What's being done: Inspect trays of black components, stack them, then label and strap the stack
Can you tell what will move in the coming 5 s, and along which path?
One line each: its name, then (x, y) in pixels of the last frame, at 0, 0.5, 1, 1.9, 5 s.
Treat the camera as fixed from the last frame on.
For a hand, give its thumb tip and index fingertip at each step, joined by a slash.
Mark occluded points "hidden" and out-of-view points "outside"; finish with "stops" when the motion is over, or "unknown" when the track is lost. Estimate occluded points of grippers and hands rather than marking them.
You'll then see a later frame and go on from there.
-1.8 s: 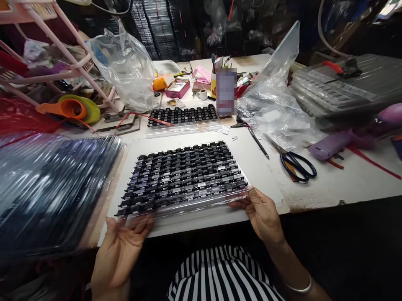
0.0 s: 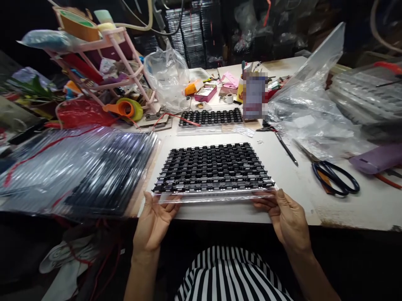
clear tray of black components: (212, 171) (205, 179) (201, 184) (216, 182) (216, 182)
clear ribbed plastic tray lid: (60, 166) (60, 166) (60, 166) (60, 166) (64, 175)
left hand: (150, 192)/(163, 184) (144, 195)/(156, 185) (178, 219)/(170, 203) (161, 168)/(156, 155) (26, 228)/(0, 225)
right hand: (277, 190)/(264, 189) (243, 230)/(232, 238) (250, 169)/(244, 162) (289, 197)/(277, 185) unknown

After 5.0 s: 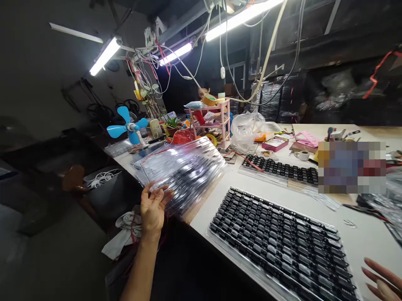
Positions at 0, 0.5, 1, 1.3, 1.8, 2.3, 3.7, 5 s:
clear ribbed plastic tray lid: (181, 170) (232, 144) (232, 143) (265, 218) (271, 237) (267, 229) (269, 232) (286, 225)
left hand: (163, 189)/(155, 182) (201, 194)/(201, 199) (248, 221)/(243, 202) (201, 189)/(205, 186) (230, 200)/(231, 193) (237, 208)/(232, 193) (303, 245)/(305, 232) (225, 213)/(225, 200)

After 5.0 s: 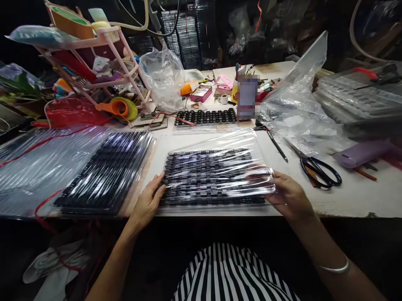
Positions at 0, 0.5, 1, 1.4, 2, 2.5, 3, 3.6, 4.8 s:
clear tray of black components: (212, 177) (212, 177) (212, 177) (212, 177) (222, 215) (212, 176) (210, 179) stops
clear ribbed plastic tray lid: (217, 167) (219, 175) (209, 177) (212, 177) (222, 212) (209, 174) (209, 178) stops
left hand: (165, 187)/(163, 174) (165, 188)/(164, 174) (163, 180)/(163, 168) (175, 183)/(169, 168) (156, 221)/(164, 202) (138, 160)/(148, 167) (173, 162)/(173, 154) (182, 156)/(188, 152) (166, 173)/(170, 162)
right hand: (265, 177)/(249, 167) (264, 197)/(250, 182) (232, 187)/(228, 162) (215, 176)/(213, 156) (287, 220)/(266, 202) (274, 153)/(267, 163) (242, 160)/(237, 150) (207, 158)/(214, 153) (230, 174)/(230, 160)

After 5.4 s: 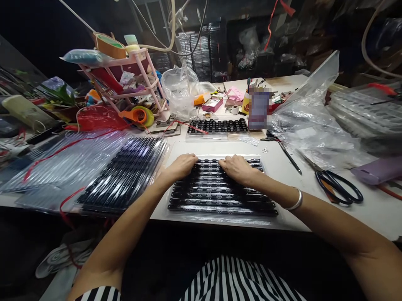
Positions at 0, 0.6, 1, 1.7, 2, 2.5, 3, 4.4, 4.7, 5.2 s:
clear ribbed plastic tray lid: (222, 186) (223, 186) (227, 188) (220, 124) (191, 104) (188, 103) (245, 124) hidden (317, 144) (305, 140)
left hand: (190, 164)/(194, 167) (174, 188)/(177, 177) (173, 191)/(179, 180) (142, 173)/(151, 156) (134, 156)/(141, 143) (134, 155)/(142, 140) (140, 160)/(148, 151) (179, 167)/(169, 153) (181, 167)/(168, 152) (185, 164)/(183, 155)
right hand: (226, 164)/(224, 166) (267, 186)/(267, 175) (269, 177)/(267, 169) (290, 134)/(286, 118) (292, 128)/(278, 112) (290, 142)/(280, 126) (313, 154)/(305, 146) unknown

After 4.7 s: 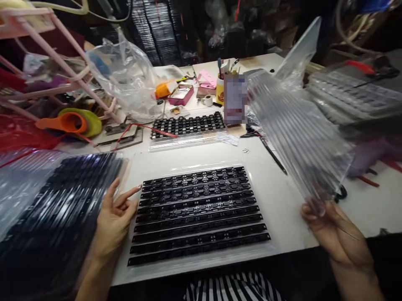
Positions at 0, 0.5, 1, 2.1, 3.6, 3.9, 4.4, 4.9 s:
clear tray of black components: (197, 212) (197, 212) (197, 212) (197, 212) (202, 212) (223, 263) (200, 247) (206, 209)
clear ribbed plastic tray lid: (300, 138) (292, 134) (305, 131) (202, 197) (202, 209) (222, 261) (200, 246) (206, 207)
left hand: (141, 199)/(120, 178) (146, 193)/(143, 179) (246, 163)/(241, 165) (89, 206)/(115, 201) (152, 222)/(149, 199) (128, 296)/(150, 263) (106, 253)/(119, 224) (149, 196)/(148, 205)
right hand: (322, 201)/(319, 189) (325, 202)/(322, 187) (333, 207)/(330, 194) (282, 222)/(267, 199) (230, 202)/(225, 182) (299, 248)/(276, 230) (302, 221)/(282, 203) (248, 185)/(256, 187)

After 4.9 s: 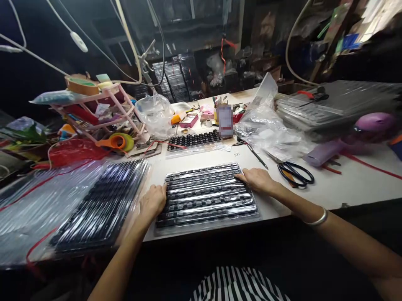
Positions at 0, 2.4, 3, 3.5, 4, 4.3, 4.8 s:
clear tray of black components: (206, 195) (362, 271) (388, 279) hidden hidden hidden hidden
clear ribbed plastic tray lid: (206, 194) (366, 273) (389, 279) hidden hidden hidden hidden
clear tray of black components: (104, 202) (104, 202) (104, 202) (104, 202) (112, 201) (109, 214) (131, 217)
left hand: (166, 184)/(164, 194) (346, 289)/(316, 275) (351, 270)/(351, 286) unknown
right hand: (235, 175)/(244, 180) outside outside unknown

